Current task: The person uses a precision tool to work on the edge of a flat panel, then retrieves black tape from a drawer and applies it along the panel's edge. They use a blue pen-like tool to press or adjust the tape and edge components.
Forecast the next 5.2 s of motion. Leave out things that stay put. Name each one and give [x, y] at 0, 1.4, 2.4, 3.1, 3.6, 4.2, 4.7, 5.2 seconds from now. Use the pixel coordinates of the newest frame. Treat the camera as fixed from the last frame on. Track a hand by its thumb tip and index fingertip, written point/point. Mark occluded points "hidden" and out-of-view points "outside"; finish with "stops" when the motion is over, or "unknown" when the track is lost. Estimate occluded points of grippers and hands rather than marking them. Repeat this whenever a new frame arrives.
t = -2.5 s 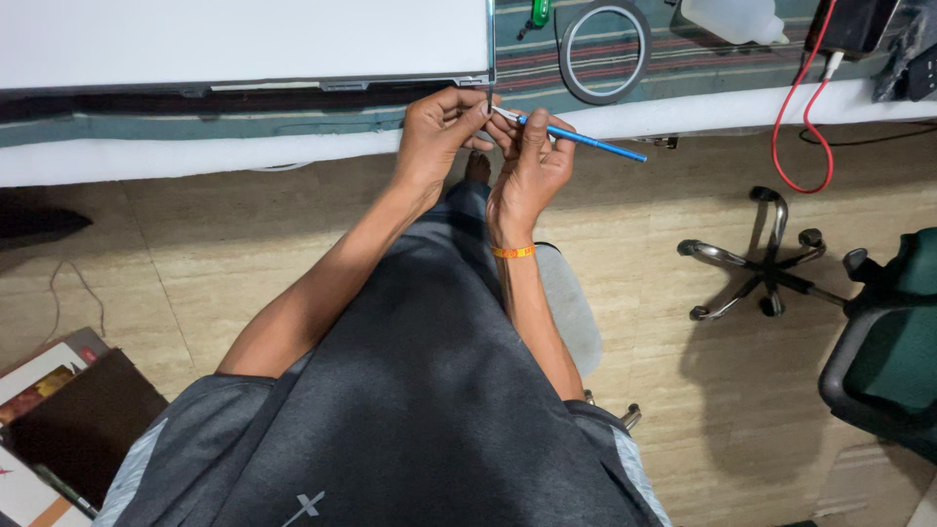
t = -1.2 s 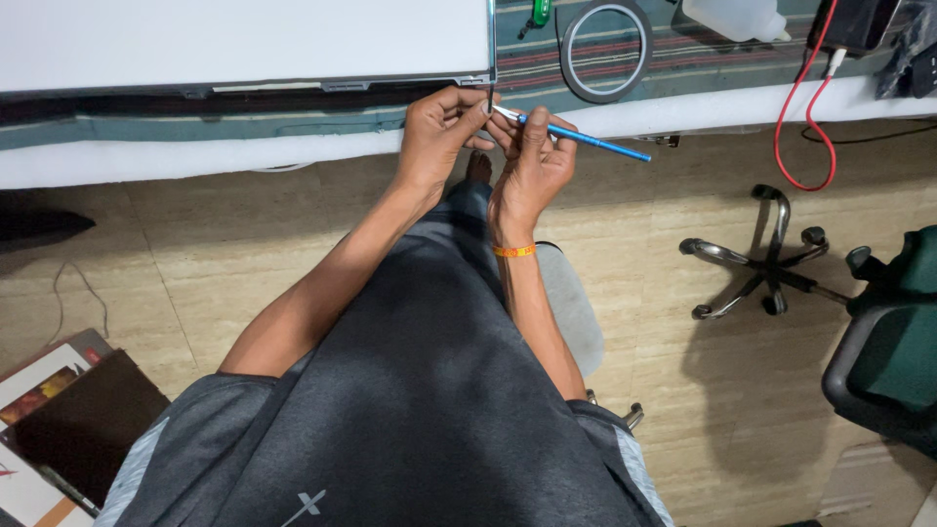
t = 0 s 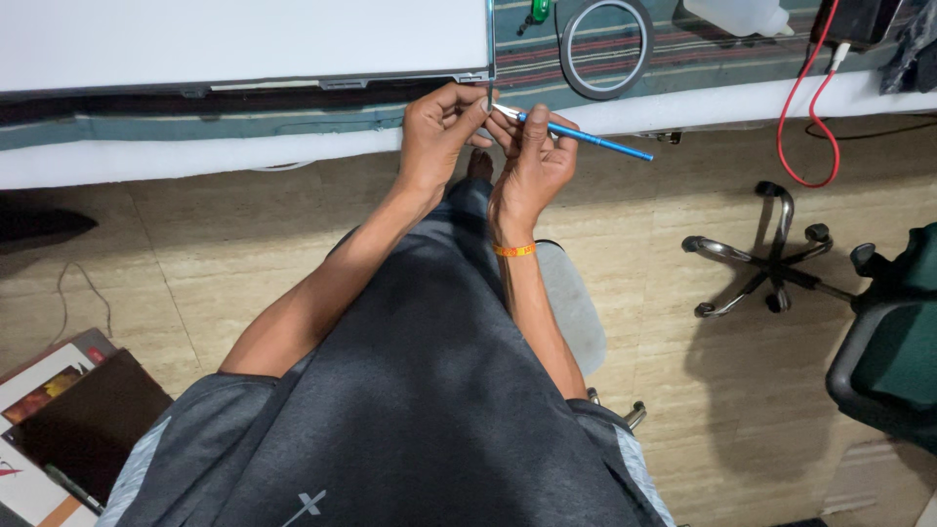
right hand: [541, 111]/[539, 111] [538, 107]/[553, 90] [556, 133]/[549, 122] [545, 120]/[545, 114] [547, 119]/[544, 113] [545, 120]/[544, 115] [543, 119]/[541, 114] [541, 107]/[539, 99]

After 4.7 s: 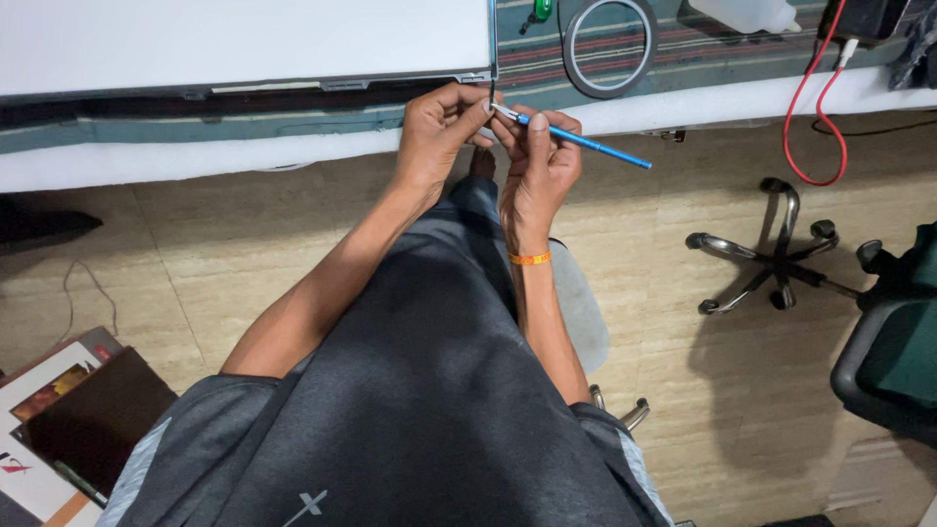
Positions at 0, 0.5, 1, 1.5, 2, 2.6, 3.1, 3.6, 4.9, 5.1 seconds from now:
blue craft knife: [577, 139] [570, 124] [577, 115] [548, 147] [535, 140] [556, 118] [542, 98] [527, 98] [473, 84] [472, 91]
thin strip of black tape: [492, 97] [493, 99] [489, 96] [488, 98] [478, 101] [474, 99] [443, 82] [418, 73] hidden hidden
left hand: [490, 103]/[499, 96] [491, 103]/[498, 101] [489, 102]/[497, 92] [491, 100]/[496, 91] [492, 99]/[496, 91] [486, 101]/[490, 90] [464, 97]/[467, 85] [426, 87]/[457, 94] [395, 78]/[386, 54] [379, 80]/[400, 67]
right hand: [543, 119]/[541, 114] [541, 107]/[539, 99] [563, 102]/[552, 95] [507, 127]/[524, 105] [488, 111]/[497, 95] [500, 94]/[506, 86] [482, 83]/[489, 74] [465, 74]/[477, 66] [410, 38]/[425, 27] [415, 44]/[435, 36]

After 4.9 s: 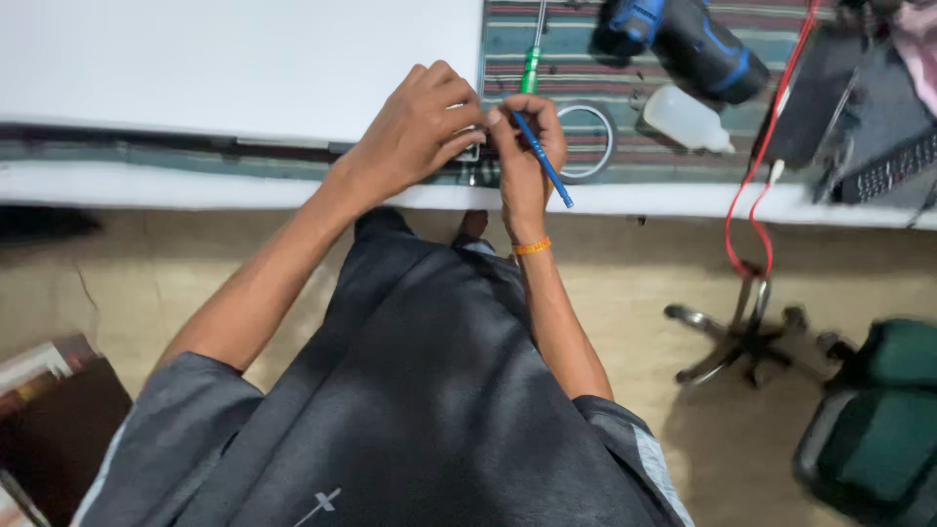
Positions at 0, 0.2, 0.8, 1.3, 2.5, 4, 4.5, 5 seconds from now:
blue craft knife: [539, 154] [536, 159] [483, 245] [402, 239] [380, 203] [426, 233] [473, 302] [465, 297]
thin strip of black tape: hidden hidden [451, 165] [451, 165] [451, 165] [453, 163] [489, 231] [490, 241]
left hand: [480, 142]/[477, 124] [464, 141]/[484, 134] [476, 147]/[489, 137] [474, 159]/[475, 150] [466, 156]/[467, 150] [459, 153]/[458, 144] [468, 150]/[466, 146] [468, 142]/[478, 131]
right hand: [494, 113]/[507, 106] [496, 117]/[511, 113] [499, 201]/[517, 193] [429, 193]/[440, 197] [415, 176]/[426, 179] [450, 183]/[460, 190] [510, 261]/[505, 258] [496, 253]/[490, 249]

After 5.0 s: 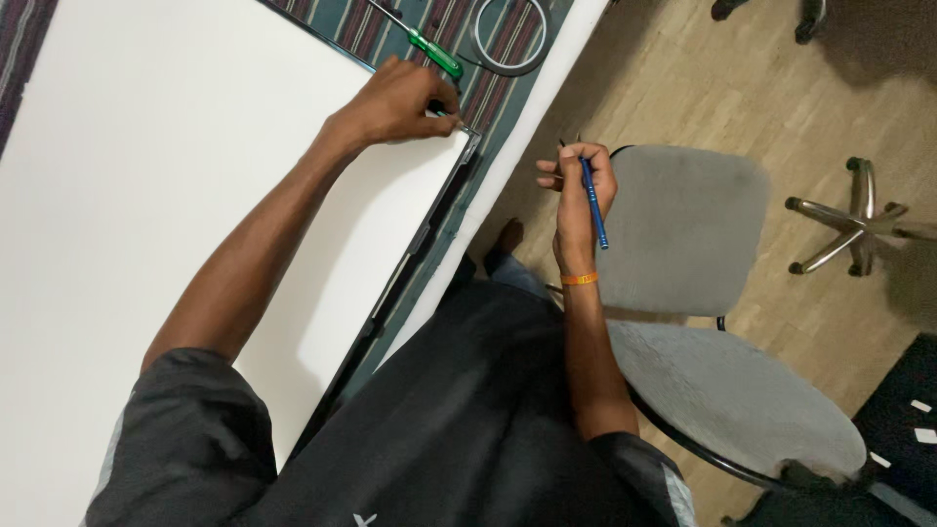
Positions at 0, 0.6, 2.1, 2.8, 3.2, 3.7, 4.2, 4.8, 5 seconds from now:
blue craft knife: [593, 199] [612, 204] [657, 149] [645, 149] [711, 123] [711, 113] [711, 105] [734, 120] [749, 130]
thin strip of black tape: [564, 146] [583, 157] [599, 132] [555, 137] hidden hidden hidden hidden hidden
left hand: [460, 125]/[455, 111] [464, 133]/[442, 118] [579, 143]/[586, 132] [544, 146]/[542, 136] [611, 121]/[608, 111] [605, 104]/[613, 122] [614, 93]/[608, 79] [616, 106]/[605, 146] [626, 112]/[633, 121]
right hand: [570, 150]/[563, 154] [586, 155]/[582, 159] [612, 136]/[606, 130] [612, 133]/[608, 121] [684, 100]/[686, 88] [680, 92]/[678, 86] [680, 85]/[676, 78] [709, 91]/[708, 85] [726, 100]/[727, 93]

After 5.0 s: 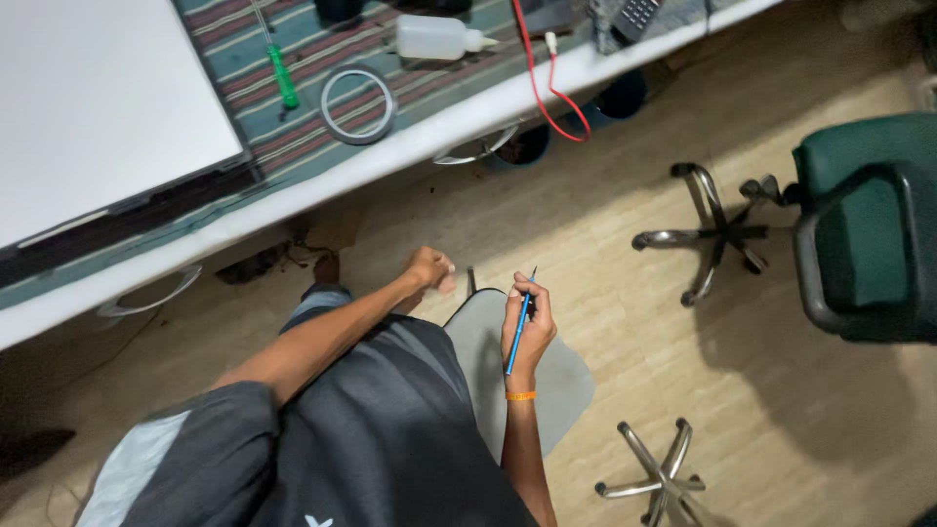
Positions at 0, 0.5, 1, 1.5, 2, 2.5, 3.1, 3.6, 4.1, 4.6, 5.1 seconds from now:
blue craft knife: [520, 325] [540, 352] [454, 305] [193, 317] [147, 285] [86, 221] hidden outside outside outside outside
large white flat display panel: [100, 105] [100, 105] [100, 105] [100, 105] [90, 157] outside outside outside outside outside outside
left hand: [463, 254]/[465, 265] [468, 206]/[472, 223] [316, 297]/[335, 282] outside outside outside outside outside/[25, 255] [67, 256]/[152, 253] outside outside
right hand: [516, 290]/[520, 285] [540, 315]/[544, 310] [444, 264]/[435, 255] [132, 292]/[144, 284] [90, 275]/[110, 262] [20, 187]/[41, 179] unknown

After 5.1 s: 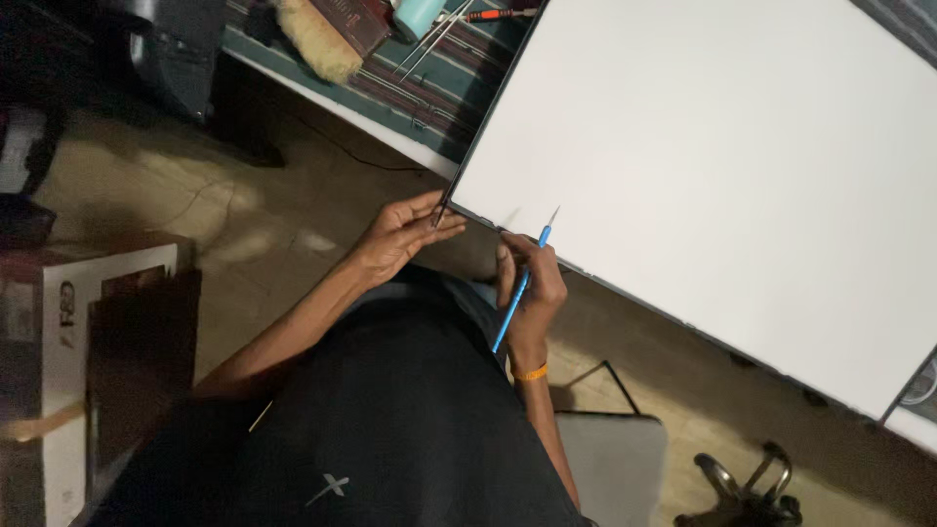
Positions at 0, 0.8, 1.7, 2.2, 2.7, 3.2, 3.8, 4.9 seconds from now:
blue craft knife: [523, 284] [474, 265] [508, 291] [505, 279] stops
left hand: [441, 217]/[455, 192] [441, 226]/[462, 200] [436, 234]/[449, 234] stops
right hand: [504, 244]/[509, 237] [451, 231]/[472, 225] [483, 268]/[478, 258] [481, 253]/[477, 256] stops

